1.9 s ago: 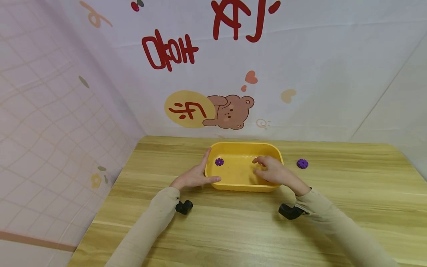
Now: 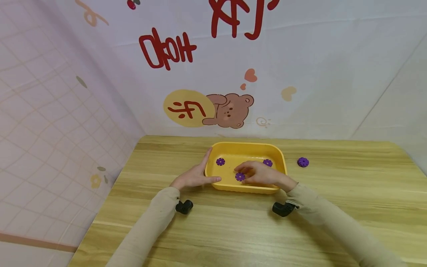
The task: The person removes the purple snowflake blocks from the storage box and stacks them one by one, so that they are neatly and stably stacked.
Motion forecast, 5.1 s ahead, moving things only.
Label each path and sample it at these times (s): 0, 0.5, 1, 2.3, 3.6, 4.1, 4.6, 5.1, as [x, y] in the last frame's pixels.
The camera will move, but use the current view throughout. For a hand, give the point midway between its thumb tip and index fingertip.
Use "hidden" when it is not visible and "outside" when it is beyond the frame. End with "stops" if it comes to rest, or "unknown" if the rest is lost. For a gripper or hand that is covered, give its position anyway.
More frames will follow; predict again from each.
purple snowflake block: [240, 177] [238, 178] [237, 180] [237, 180] [236, 181] [235, 181] [237, 174] [249, 166]
right hand: [239, 178] [237, 180] [236, 182] [237, 182] [236, 183] [235, 182] [238, 178] [251, 169]

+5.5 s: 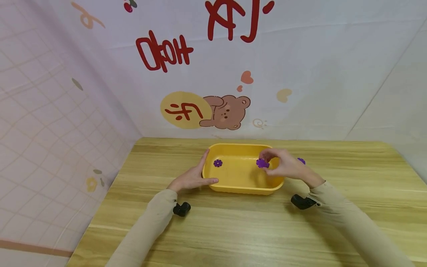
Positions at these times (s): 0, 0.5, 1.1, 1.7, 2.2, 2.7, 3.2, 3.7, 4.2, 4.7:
purple snowflake block: [262, 163] [287, 154] [300, 160] stops
right hand: [263, 166] [289, 158] [302, 162] [303, 164] [302, 165] [301, 160] [293, 152] [268, 156] [256, 157] [255, 155]

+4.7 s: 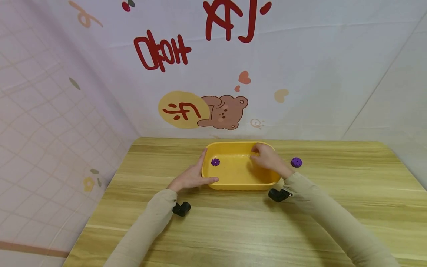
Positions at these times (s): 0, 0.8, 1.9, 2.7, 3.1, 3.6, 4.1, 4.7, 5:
purple snowflake block: [254, 164] [242, 166] [239, 164] [250, 157] [259, 156] [281, 153] [293, 154] [297, 157] [297, 159]
right hand: [253, 155] [243, 166] [239, 167] [249, 161] [258, 159] [281, 154] [293, 156] [297, 159] [297, 162]

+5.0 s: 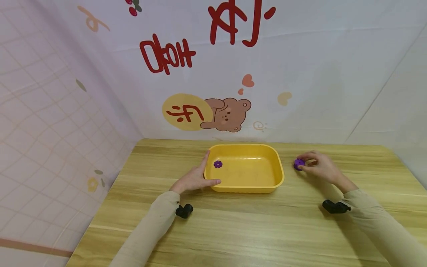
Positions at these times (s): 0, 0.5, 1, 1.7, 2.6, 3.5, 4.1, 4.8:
right hand: [300, 164] [300, 165] [301, 162] [290, 154] [252, 144] [227, 159] [220, 166] [218, 172]

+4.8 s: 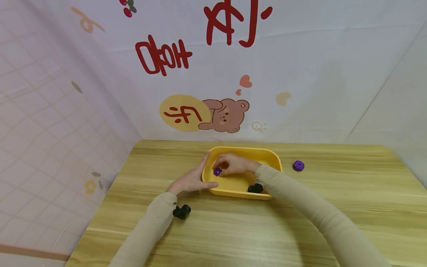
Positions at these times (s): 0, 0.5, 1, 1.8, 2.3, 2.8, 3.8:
purple snowflake block: [218, 171] [218, 170] [216, 167] [230, 150] [254, 147] [281, 147] [298, 163]
right hand: [216, 173] [218, 174] [217, 169] [229, 152] [253, 149] [282, 149] [300, 165]

